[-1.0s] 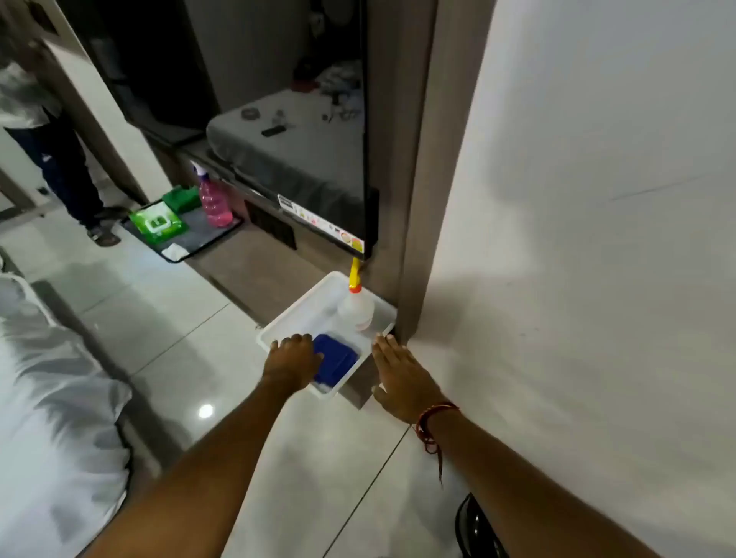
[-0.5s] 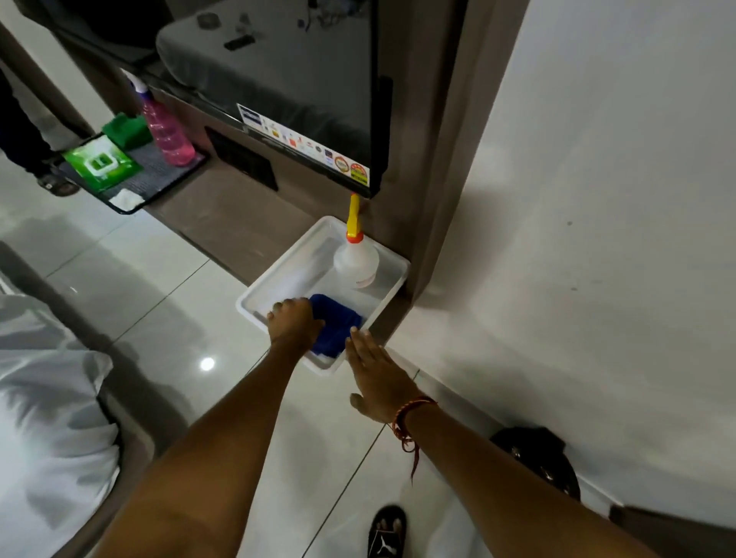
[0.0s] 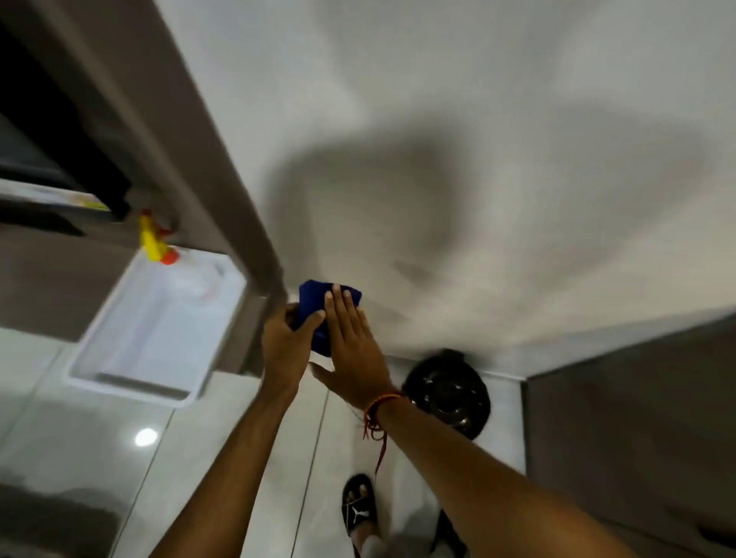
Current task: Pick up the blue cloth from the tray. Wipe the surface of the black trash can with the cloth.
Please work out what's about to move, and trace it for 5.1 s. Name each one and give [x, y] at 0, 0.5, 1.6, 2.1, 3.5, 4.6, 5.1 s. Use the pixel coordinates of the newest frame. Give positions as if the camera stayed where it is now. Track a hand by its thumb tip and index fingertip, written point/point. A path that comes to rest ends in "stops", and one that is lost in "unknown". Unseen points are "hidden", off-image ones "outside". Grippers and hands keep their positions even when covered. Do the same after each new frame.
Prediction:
blue cloth: [325, 311] [484, 405] [482, 397] [467, 379] [438, 389] [425, 374] [456, 389]
left hand: [320, 313]/[310, 308] [443, 417]/[425, 384] [443, 436]/[415, 393] stops
right hand: [309, 359]/[331, 297] [482, 415]/[492, 398] [467, 403]/[481, 389] [454, 386]/[465, 370] [428, 404]/[432, 383] [418, 388]/[416, 373] [453, 402]/[452, 382]

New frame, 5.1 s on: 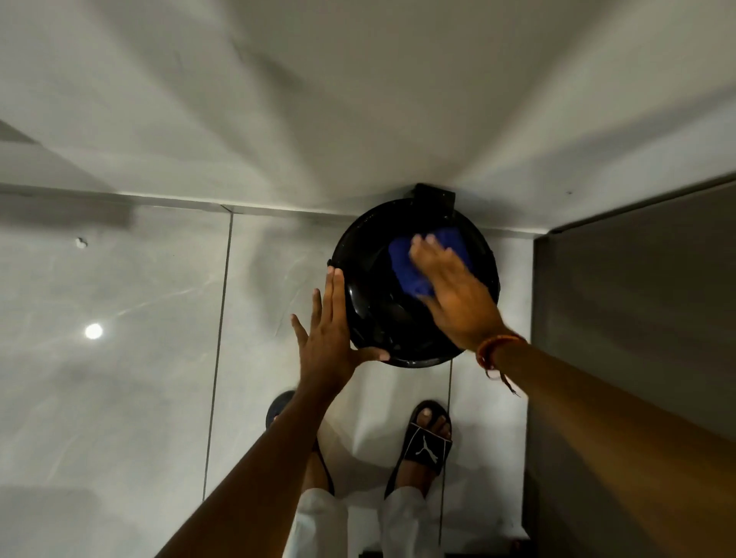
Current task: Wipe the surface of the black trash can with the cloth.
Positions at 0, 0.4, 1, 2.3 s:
blue cloth: [428, 261] [431, 331] [420, 333] [404, 315]
left hand: [395, 356]/[337, 278] [396, 355]/[338, 277] [444, 355]/[421, 310] [399, 290]/[344, 272]
right hand: [420, 288]/[419, 248] [410, 364]/[417, 320] [449, 283]/[465, 245] [450, 289]/[461, 246]

